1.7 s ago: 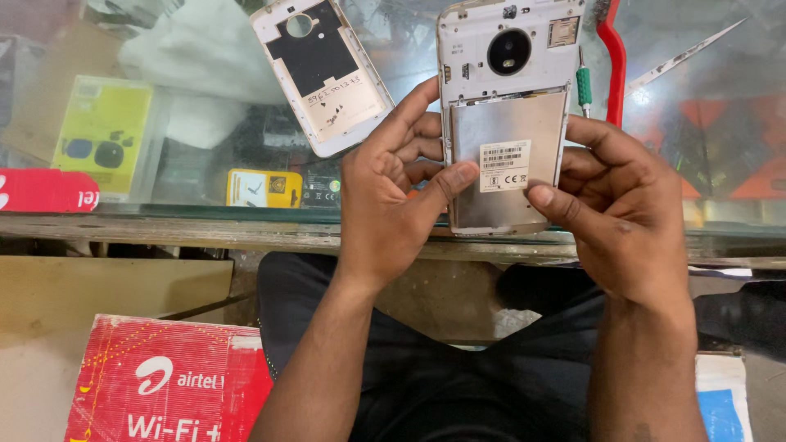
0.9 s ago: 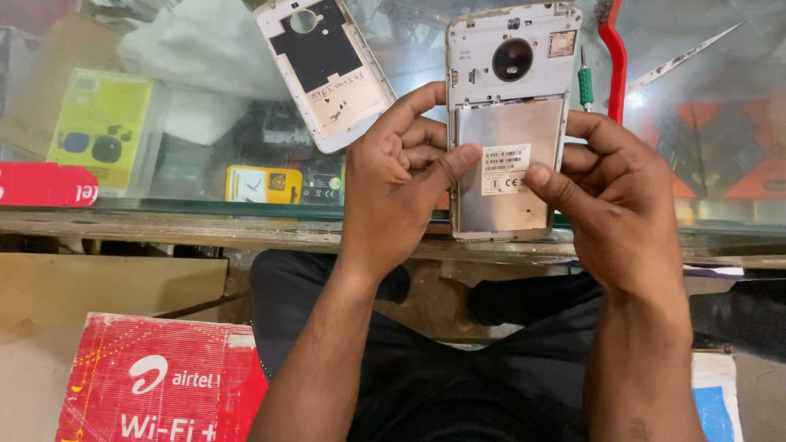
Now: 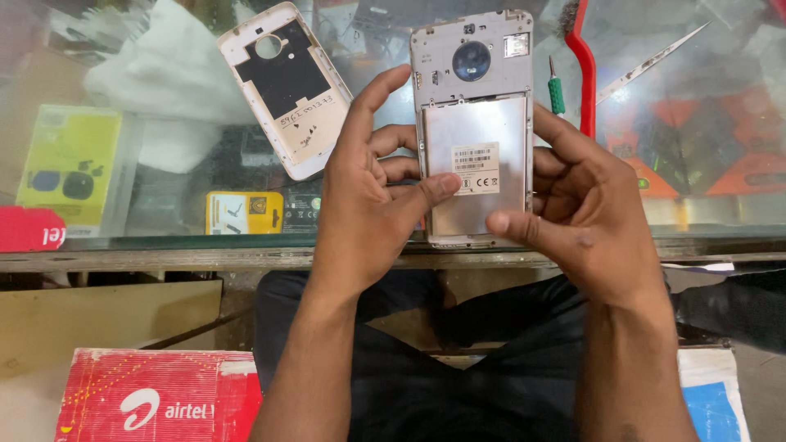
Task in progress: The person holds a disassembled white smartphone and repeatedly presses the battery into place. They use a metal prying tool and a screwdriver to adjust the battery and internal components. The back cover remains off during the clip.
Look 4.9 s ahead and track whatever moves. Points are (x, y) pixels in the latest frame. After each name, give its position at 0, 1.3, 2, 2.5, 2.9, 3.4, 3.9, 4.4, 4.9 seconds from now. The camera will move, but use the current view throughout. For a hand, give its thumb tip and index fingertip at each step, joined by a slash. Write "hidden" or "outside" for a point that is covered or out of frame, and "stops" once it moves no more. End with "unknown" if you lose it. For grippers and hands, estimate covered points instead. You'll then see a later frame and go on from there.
white smartphone without back cover: (475, 126) (473, 134) (470, 138) (464, 148) (456, 152) (455, 153) (452, 147) (444, 136) (461, 161)
silver battery plate with label: (476, 167) (478, 176) (476, 178) (473, 185) (467, 198) (466, 197) (464, 191) (456, 176) (466, 184)
left hand: (458, 181)/(405, 72) (453, 186)/(423, 105) (455, 188)/(436, 116) (442, 167)/(435, 130) (429, 147)/(409, 95) (425, 143)/(405, 95) (440, 159)/(395, 88) (436, 140)/(383, 72) (449, 165)/(407, 115)
right hand: (486, 218)/(513, 99) (494, 251)/(532, 95) (493, 255)/(501, 123) (498, 258)/(497, 137) (497, 267)/(489, 152) (495, 263)/(487, 151) (492, 257)/(488, 148) (476, 237)/(502, 131) (474, 281)/(490, 188)

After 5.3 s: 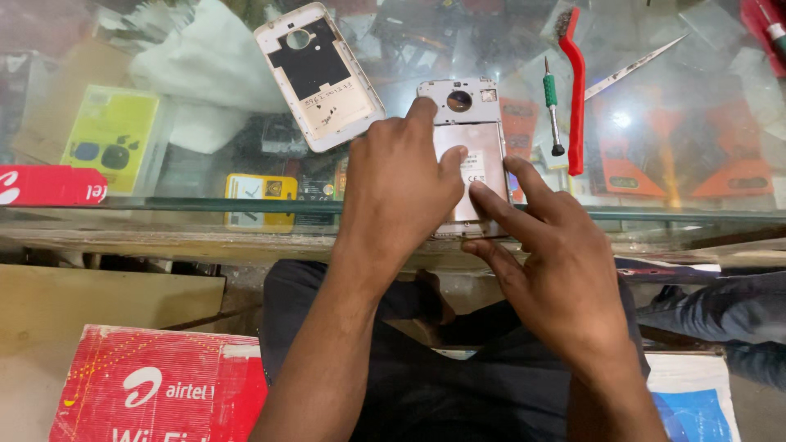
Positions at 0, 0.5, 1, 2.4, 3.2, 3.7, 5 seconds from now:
white smartphone without back cover: (469, 152) (461, 150) (461, 150) (461, 150) (470, 159) (465, 56) (467, 58)
silver battery plate with label: (473, 171) (464, 165) (464, 165) (464, 165) (473, 173) (465, 88) (466, 102)
left hand: (461, 150)/(432, 112) (460, 342)/(445, 319) (466, 308)/(438, 283) (471, 373)/(458, 374) (447, 235)/(456, 208) (448, 137)/(391, 47) (441, 163)/(402, 37)
right hand: (472, 249)/(476, 184) (688, 144)/(678, 197) (692, 158)/(672, 188) (684, 147)/(680, 160) (576, 230)/(592, 212) (504, 118)/(539, 43) (483, 170)/(506, 54)

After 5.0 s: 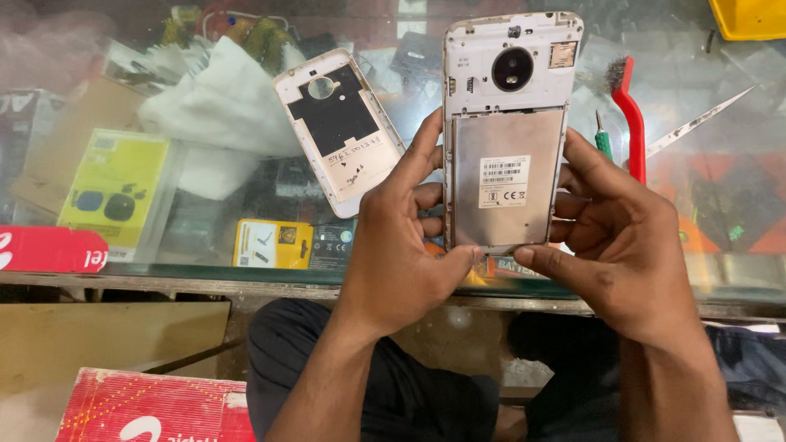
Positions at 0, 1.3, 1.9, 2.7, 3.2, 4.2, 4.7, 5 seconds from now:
white smartphone without back cover: (507, 130) (506, 143) (509, 145) (512, 154) (514, 155) (499, 174) stops
silver battery plate with label: (505, 178) (507, 179) (508, 184) (510, 201) (510, 206) (500, 228) (502, 219) (499, 220)
left hand: (473, 243)/(435, 104) (465, 231)/(439, 117) (474, 208)/(447, 122) (482, 204)/(462, 148) (482, 209)/(469, 140) (441, 177)/(461, 193) (444, 178)/(467, 165) (452, 182)/(467, 166)
right hand: (520, 250)/(550, 124) (557, 242)/(551, 135) (542, 240)/(553, 138) (547, 220)/(553, 155) (546, 226)/(553, 156) (539, 242)/(540, 174) (542, 230)/(548, 168) (538, 230)/(545, 172)

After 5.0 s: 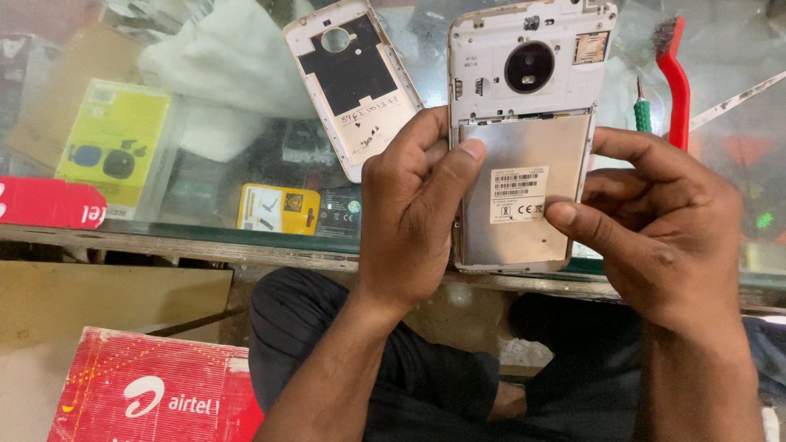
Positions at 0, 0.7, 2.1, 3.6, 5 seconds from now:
white smartphone without back cover: (523, 135) (522, 133) (508, 124) (509, 122) (524, 126)
silver battery plate with label: (518, 190) (518, 189) (507, 177) (509, 171) (521, 175)
left hand: (473, 142)/(489, 127) (469, 143)/(490, 110) (496, 147)/(479, 89) (460, 135)/(472, 77) (503, 165)/(479, 72)
right hand: (560, 203)/(573, 140) (557, 199)/(573, 139) (536, 258)/(563, 118) (532, 246)/(598, 79) (524, 248)/(583, 94)

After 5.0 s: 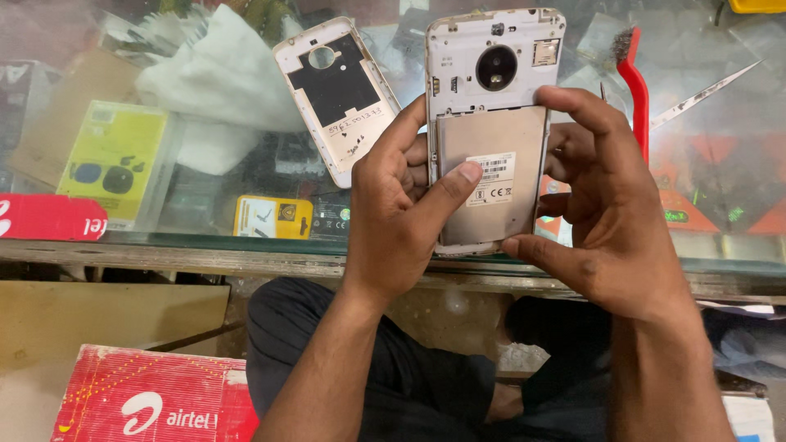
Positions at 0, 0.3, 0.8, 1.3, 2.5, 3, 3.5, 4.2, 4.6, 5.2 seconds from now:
white smartphone without back cover: (491, 130) (491, 130) (494, 127) (489, 127) (489, 127) (491, 127) (501, 132) (504, 137) stops
silver battery plate with label: (491, 176) (495, 175) (493, 173) (489, 169) (488, 171) (490, 172) (495, 181) (498, 184) stops
left hand: (474, 166)/(450, 83) (476, 173)/(447, 86) (481, 190)/(445, 86) (482, 192)/(445, 86) (482, 189)/(449, 91) (481, 192)/(451, 94) (480, 201)/(460, 98) (485, 204)/(466, 103) stops
right hand: (499, 243)/(541, 100) (499, 240)/(553, 95) (502, 241)/(556, 93) (534, 222)/(565, 88) (536, 216)/(540, 129) (522, 212)/(531, 140) (541, 170)/(529, 160) (558, 169)/(531, 167) (555, 167)/(534, 179) (558, 171)/(531, 166)

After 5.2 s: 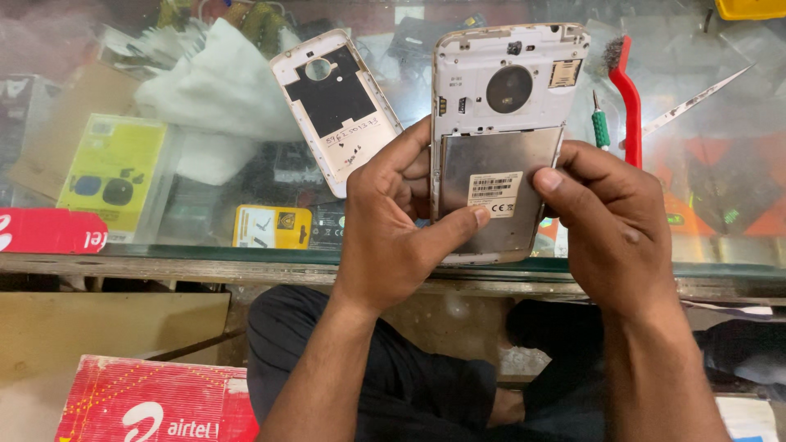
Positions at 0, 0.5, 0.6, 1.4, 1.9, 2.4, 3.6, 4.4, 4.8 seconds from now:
white smartphone without back cover: (501, 144) (506, 144) (505, 144) (500, 145) (492, 150) (492, 158) (503, 148) stops
left hand: (481, 212)/(457, 108) (485, 212)/(461, 108) (485, 211)/(461, 108) (484, 213)/(462, 113) (450, 157)/(466, 130) (448, 162)/(461, 134) (495, 220)/(468, 120) (497, 213)/(464, 113) (498, 215)/(465, 112)
right hand: (550, 176)/(523, 171) (551, 176)/(526, 174) (551, 176)/(526, 174) (543, 176)/(522, 185) (539, 179)/(515, 179) (540, 184)/(512, 170) (551, 173)/(524, 168) (527, 205)/(522, 142) (528, 203)/(522, 142)

